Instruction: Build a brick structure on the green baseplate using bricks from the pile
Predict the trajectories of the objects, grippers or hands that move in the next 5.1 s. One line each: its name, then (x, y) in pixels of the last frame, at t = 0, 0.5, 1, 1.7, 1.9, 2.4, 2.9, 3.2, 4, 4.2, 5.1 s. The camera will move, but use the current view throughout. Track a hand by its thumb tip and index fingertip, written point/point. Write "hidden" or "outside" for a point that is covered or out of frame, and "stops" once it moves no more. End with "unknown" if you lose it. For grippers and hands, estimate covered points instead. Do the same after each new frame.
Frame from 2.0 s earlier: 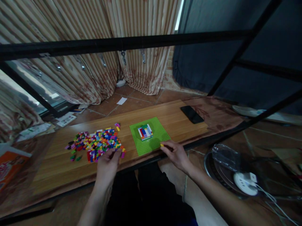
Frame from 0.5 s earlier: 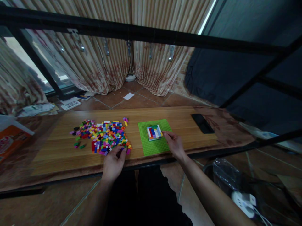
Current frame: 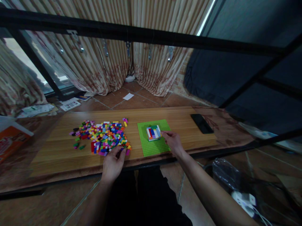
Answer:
small green brick: hidden hidden hidden hidden hidden hidden (111, 145) (108, 153) (109, 157) (114, 160) hidden
left hand: (126, 150)/(125, 151) (126, 150)/(126, 151) (136, 149)/(135, 151) (123, 160)/(126, 161) (128, 163)/(132, 161) (128, 161)/(131, 155) (111, 156)/(114, 153) (109, 154)/(112, 153) (110, 157)/(110, 158) (115, 162)/(114, 162) (100, 158)/(101, 152)
right hand: (161, 132)/(160, 133) (162, 132)/(159, 135) (153, 146)/(149, 143) (133, 151)/(130, 151) (132, 143)/(130, 145) (115, 145)/(113, 143) (112, 147)/(109, 145) (111, 155)/(106, 152) (129, 140)/(125, 141) (124, 147)/(119, 145) (130, 156)/(127, 156)

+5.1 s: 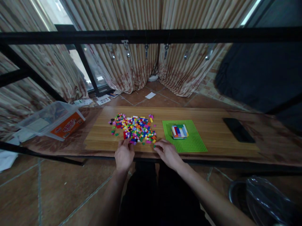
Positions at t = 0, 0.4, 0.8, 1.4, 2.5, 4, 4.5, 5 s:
long red brick: (125, 134) (125, 134) (125, 134) hidden (147, 140) hidden (178, 131) (179, 132)
left hand: (131, 145)/(131, 140) (132, 143)/(132, 141) (126, 139)/(124, 136) (126, 134)/(123, 136) (146, 140)/(145, 141) (184, 128)/(183, 129) (178, 129)/(181, 129) (182, 129)/(183, 130)
right hand: (156, 148)/(153, 148) (151, 143)/(148, 142) (152, 149)/(148, 147) (157, 153)/(152, 153) (148, 149)/(149, 136) (194, 136)/(192, 130) (184, 138)/(185, 128) (184, 136)/(185, 129)

